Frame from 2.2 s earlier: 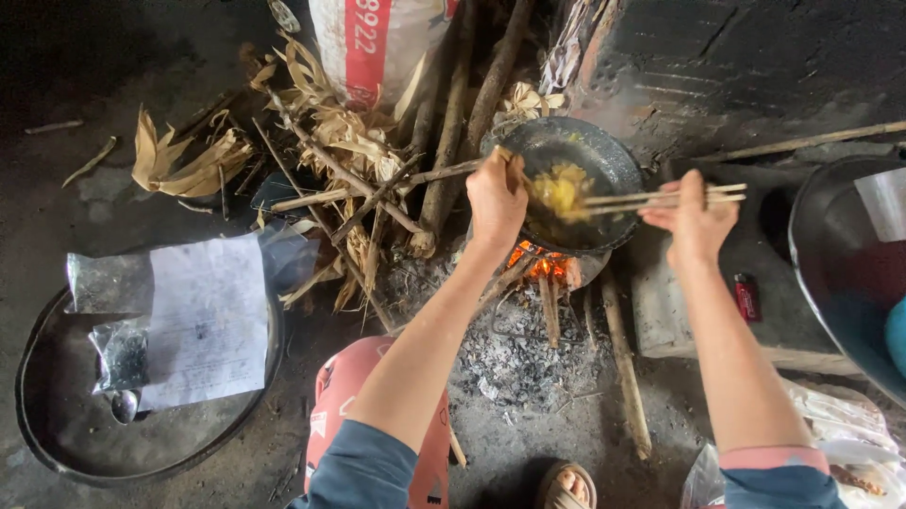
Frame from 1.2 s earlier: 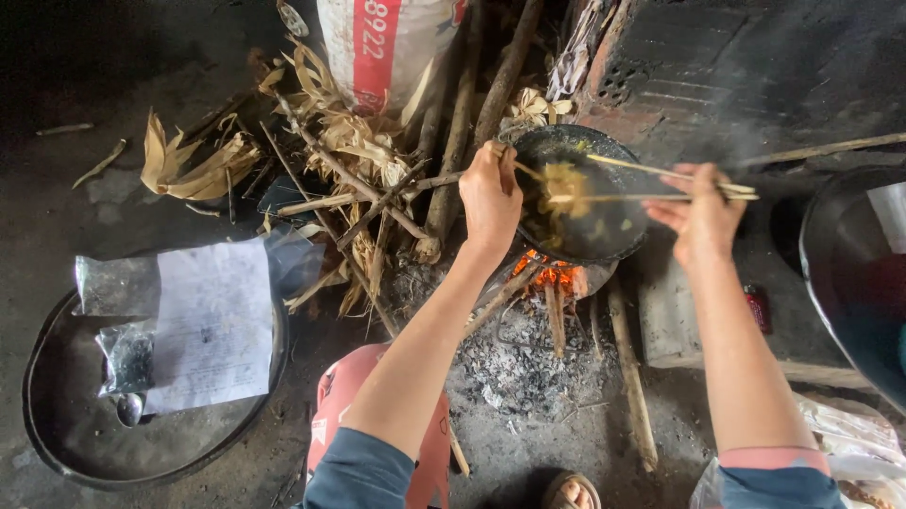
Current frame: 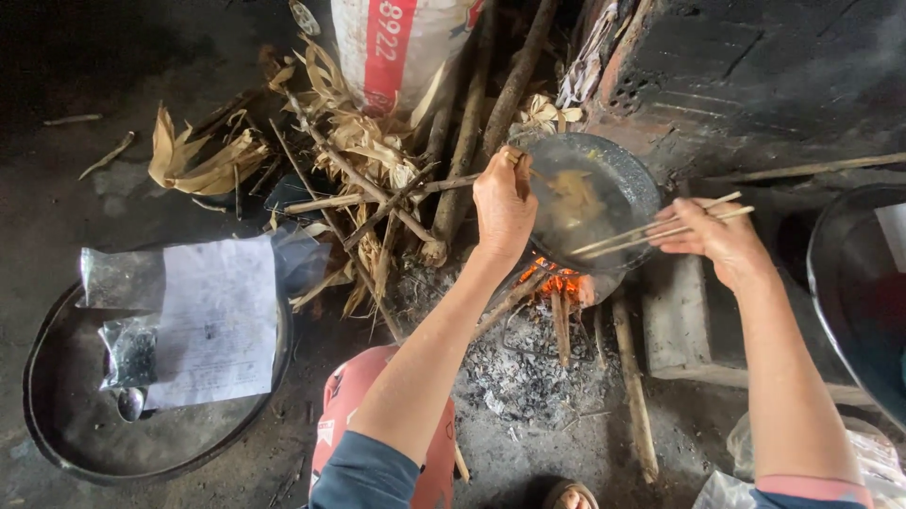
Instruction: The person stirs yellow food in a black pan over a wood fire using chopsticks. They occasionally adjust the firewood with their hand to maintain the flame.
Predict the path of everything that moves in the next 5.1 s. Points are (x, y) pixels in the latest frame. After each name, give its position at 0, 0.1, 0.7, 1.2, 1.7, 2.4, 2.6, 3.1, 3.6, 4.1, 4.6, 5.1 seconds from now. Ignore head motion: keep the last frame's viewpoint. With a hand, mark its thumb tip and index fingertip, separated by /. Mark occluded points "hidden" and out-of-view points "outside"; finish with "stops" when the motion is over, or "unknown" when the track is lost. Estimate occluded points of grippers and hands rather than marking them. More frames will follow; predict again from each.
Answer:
pair of wooden chopsticks: (660, 230) (680, 218) (681, 203) (667, 209) (645, 195) (708, 229) (690, 226) (689, 219) (647, 204) (693, 185) (651, 160) (714, 209)
pair of wooden chopsticks: (532, 171) (533, 173) (536, 174) (534, 189) (531, 171) (533, 192) (551, 201) (545, 201) (536, 180) (532, 181) (522, 173) (517, 177)
yellow food pieces: (573, 197) (575, 200) (573, 199) (577, 202) (578, 197) (592, 219) (590, 217) (588, 216) (582, 207) (589, 196) (583, 206) (583, 206)
left hand: (522, 160)/(525, 172) (520, 160)/(524, 172) (524, 169)/(531, 172) (518, 176)/(519, 192) (515, 165)/(520, 176) (511, 196)/(523, 188) (540, 185)/(539, 203) (525, 194)/(541, 193) (523, 164)/(528, 173) (516, 170)/(517, 184) (503, 161)/(511, 161) (501, 166)/(501, 183)
right hand: (674, 203)/(656, 218) (696, 191)/(680, 203) (718, 182)/(698, 189) (695, 180)/(672, 197) (676, 175)/(654, 176) (741, 198)/(717, 213) (725, 196)/(696, 215) (709, 192)/(691, 204) (676, 176)/(659, 189) (742, 162)/(705, 179) (688, 140)/(665, 149) (738, 173)/(716, 193)

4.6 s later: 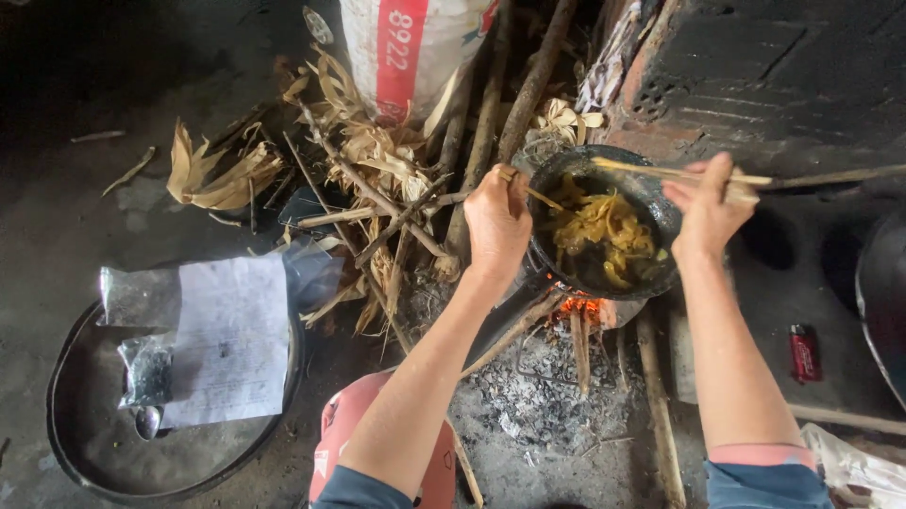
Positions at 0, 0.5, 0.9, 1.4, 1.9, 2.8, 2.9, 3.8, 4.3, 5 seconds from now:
pair of wooden chopsticks: (679, 177) (750, 228) (718, 206) (754, 240) (755, 214) (735, 217) (740, 231) (696, 237) (704, 231) (685, 214)
pair of wooden chopsticks: (537, 195) (532, 199) (562, 188) (541, 211) (541, 194) (549, 200) (533, 197) (555, 213) (540, 201) (549, 197)
left hand: (516, 183)/(525, 183) (515, 187)/(514, 206) (537, 191)/(548, 180) (529, 190)/(532, 201) (530, 181)/(535, 195) (531, 178)/(538, 191) (530, 186)/(529, 199) (533, 216)/(546, 208) (527, 189)/(536, 195) (534, 181)/(540, 191)
right hand: (721, 157)/(695, 165) (779, 190)/(753, 211) (759, 175)/(737, 184) (779, 199)/(755, 221) (796, 181)/(759, 197) (793, 188)/(759, 201) (800, 193)/(764, 210) (730, 200)/(698, 223) (755, 202)/(718, 214) (725, 195)/(700, 204)

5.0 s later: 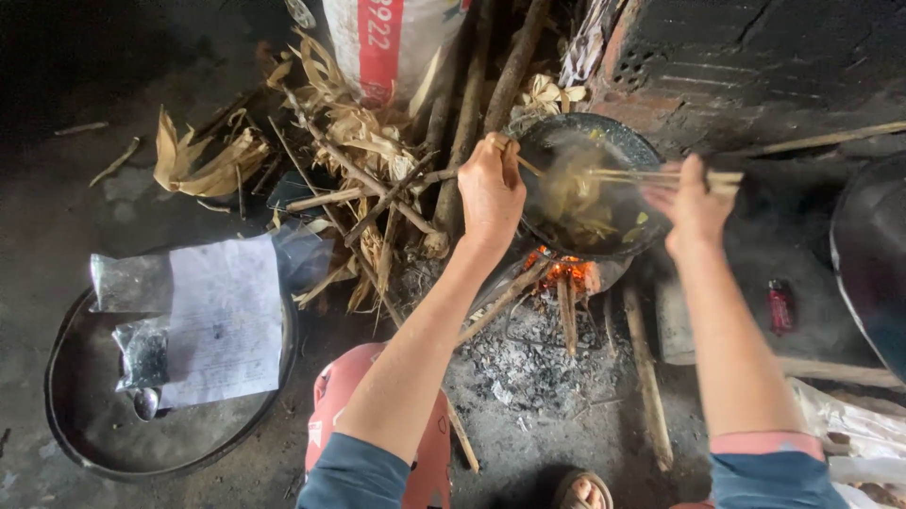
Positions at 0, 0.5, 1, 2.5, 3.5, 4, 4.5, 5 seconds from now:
pair of wooden chopsticks: (660, 178) (671, 196) (713, 177) (666, 198) (710, 213) (637, 205) (721, 214) (685, 198)
pair of wooden chopsticks: (524, 161) (523, 172) (517, 157) (528, 180) (539, 184) (533, 161) (533, 174) (524, 184)
yellow food pieces: (575, 191) (578, 192) (579, 194) (570, 182) (583, 211) (582, 193) (585, 207) (581, 194)
left hand: (508, 146)/(515, 156) (503, 179)/(506, 182) (493, 150)/(504, 146) (506, 181)/(521, 174) (521, 173)/(534, 169) (505, 168)/(524, 157) (527, 166)/(529, 171) (510, 159)/(514, 169)
right hand: (697, 157)/(674, 168) (706, 177)/(685, 187) (755, 140)/(719, 157) (703, 171)/(672, 185) (743, 180)/(721, 199) (649, 188)/(640, 191) (745, 181)/(725, 198) (701, 184)/(696, 181)

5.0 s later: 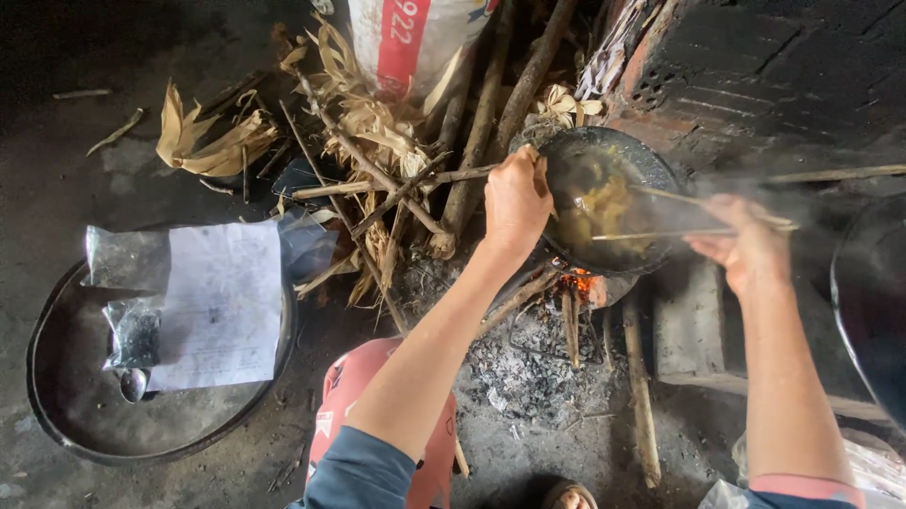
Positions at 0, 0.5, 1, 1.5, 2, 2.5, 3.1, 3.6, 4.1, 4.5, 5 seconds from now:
pair of wooden chopsticks: (699, 218) (722, 200) (755, 216) (737, 203) (720, 207) (717, 214) (714, 215) (701, 221) (687, 207) (732, 203) (725, 218)
pair of wooden chopsticks: (546, 191) (561, 162) (536, 164) (556, 163) (546, 175) (555, 173) (553, 169) (550, 173) (544, 188) (550, 163) (559, 161)
yellow food pieces: (597, 205) (584, 209) (594, 212) (594, 198) (595, 209) (597, 209) (595, 195) (595, 192) (577, 204) (590, 197) (594, 219)
left hand: (535, 164)/(538, 175) (540, 155)/(547, 154) (518, 176)/(533, 159) (537, 151)/(544, 155) (530, 161)/(532, 166) (537, 178)/(552, 172) (536, 163)/(540, 162) (548, 175)/(546, 189) (530, 181)/(533, 188) (536, 176)/(546, 165) (549, 192)/(557, 183)
right hand: (717, 206)/(712, 203) (775, 172)/(753, 184) (797, 184)/(771, 195) (793, 177)/(757, 191) (768, 180)/(741, 192) (760, 191)/(733, 204) (759, 196)/(758, 210) (737, 193)/(736, 204) (726, 178)/(698, 196) (783, 175)/(752, 194) (765, 190)/(734, 203)

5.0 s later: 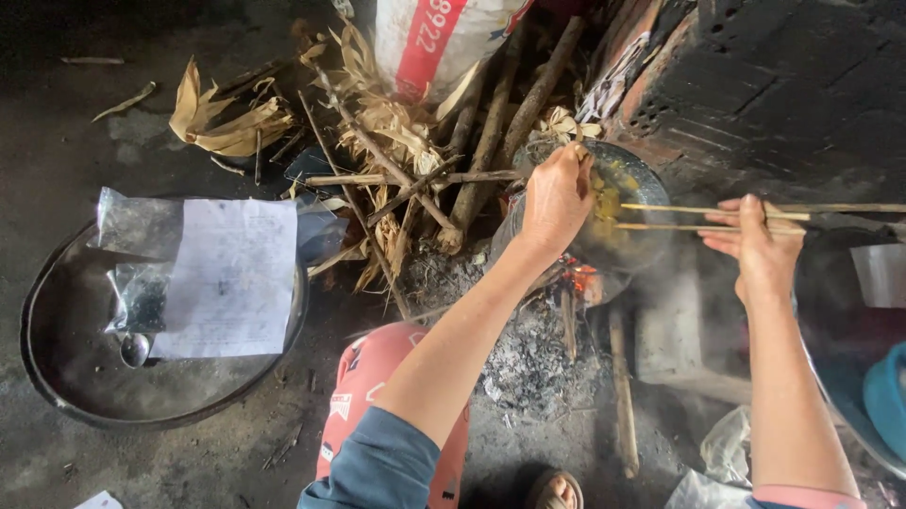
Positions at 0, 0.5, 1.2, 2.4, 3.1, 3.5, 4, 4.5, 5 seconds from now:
pair of wooden chopsticks: (713, 219) (751, 222) (716, 247) (713, 245) (673, 233) (706, 235) (719, 229) (701, 222) (705, 222)
pair of wooden chopsticks: (583, 156) (592, 158) (624, 178) (597, 173) (554, 159) (574, 166) (562, 171) (563, 154) (565, 168)
yellow food pieces: (610, 206) (613, 247) (624, 254) (610, 221) (596, 195) (606, 191) (610, 202) (600, 216) (596, 191)
left hand: (570, 183)/(581, 173) (613, 175)/(610, 191) (619, 188)/(624, 191) (585, 188)/(594, 179) (542, 174)/(554, 162) (560, 163)/(566, 160) (547, 176)/(559, 163) (556, 183)/(565, 166) (556, 192)/(568, 179)
right hand: (749, 195)/(720, 207) (806, 190)/(758, 206) (749, 228)/(724, 235) (743, 222)/(726, 229) (707, 220)/(694, 218) (742, 223)/(717, 230) (751, 210)/(733, 217) (747, 208)/(720, 217) (742, 211)/(720, 219)

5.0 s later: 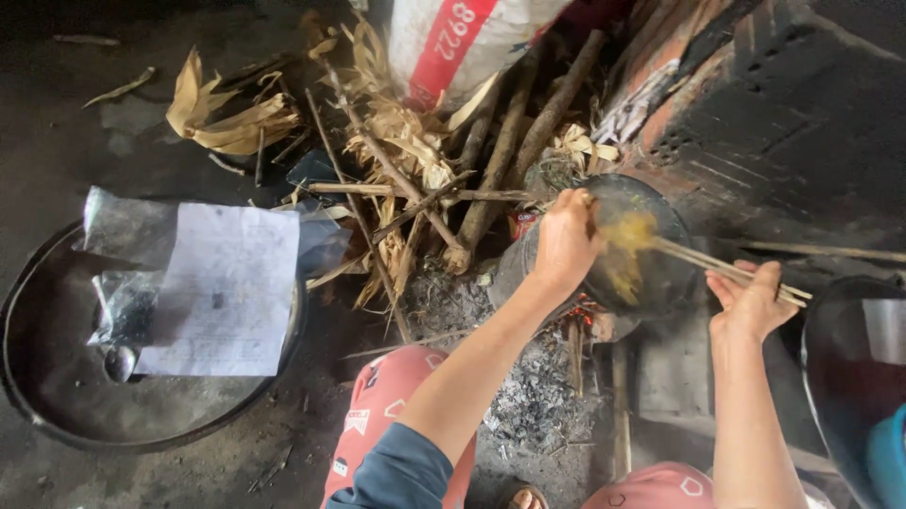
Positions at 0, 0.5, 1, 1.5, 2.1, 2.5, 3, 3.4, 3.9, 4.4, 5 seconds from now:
pair of wooden chopsticks: (728, 270) (709, 244) (732, 301) (712, 265) (699, 269) (741, 272) (737, 275) (711, 281) (727, 285) (768, 312) (774, 349)
pair of wooden chopsticks: (590, 206) (585, 200) (580, 206) (584, 198) (589, 207) (588, 208) (597, 208) (607, 208) (719, 292) (769, 308) (793, 333)
left hand: (578, 230)/(593, 219) (581, 229)/(584, 207) (579, 209)/(575, 214) (573, 223)/(584, 211) (594, 215)/(592, 212) (577, 221)/(584, 206) (591, 229)/(598, 209) (590, 228)/(605, 206) (754, 312)/(726, 308) (489, 411)/(494, 408) (454, 372)/(450, 313)
right hand: (768, 263)/(743, 269) (751, 237)/(721, 243) (774, 284)/(744, 290) (779, 267)/(741, 263) (756, 263)/(723, 266) (793, 269)/(765, 270) (787, 264)/(751, 271) (748, 263)/(721, 271) (707, 280)/(699, 309) (748, 296)/(733, 298) (778, 325)/(768, 321)

